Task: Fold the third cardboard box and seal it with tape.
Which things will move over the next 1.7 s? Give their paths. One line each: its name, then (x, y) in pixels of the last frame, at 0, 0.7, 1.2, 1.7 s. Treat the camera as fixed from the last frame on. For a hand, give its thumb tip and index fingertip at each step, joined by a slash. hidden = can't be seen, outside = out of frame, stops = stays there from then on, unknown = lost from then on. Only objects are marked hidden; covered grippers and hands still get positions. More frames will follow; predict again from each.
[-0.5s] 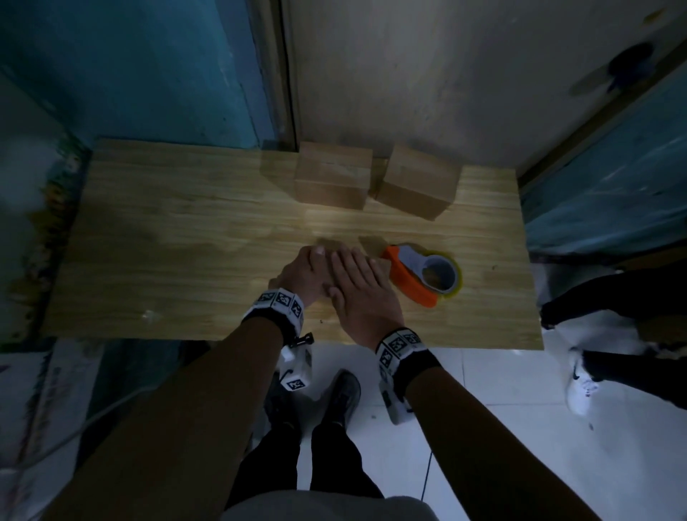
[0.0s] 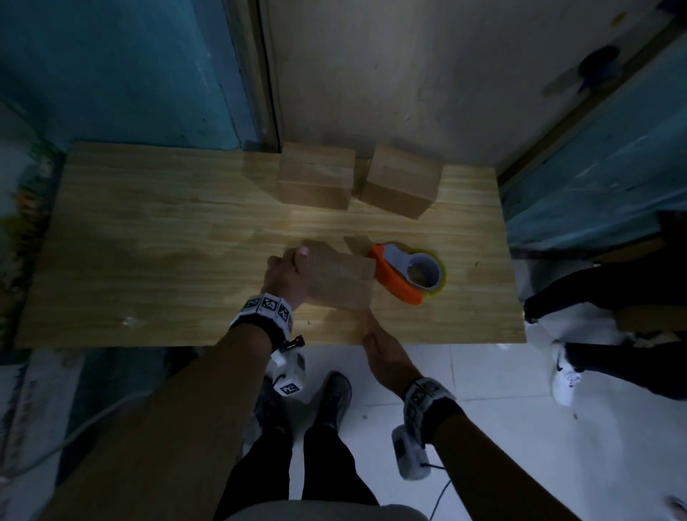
small brown cardboard box: (337, 279) (325, 273) (224, 216) (218, 190)
left hand: (302, 248)/(299, 251) (302, 270)/(292, 260) (200, 219)/(187, 215) (199, 204)/(180, 180)
right hand: (364, 328)/(362, 302) (358, 272)/(364, 254) (255, 231)/(264, 210) (240, 210)/(258, 187)

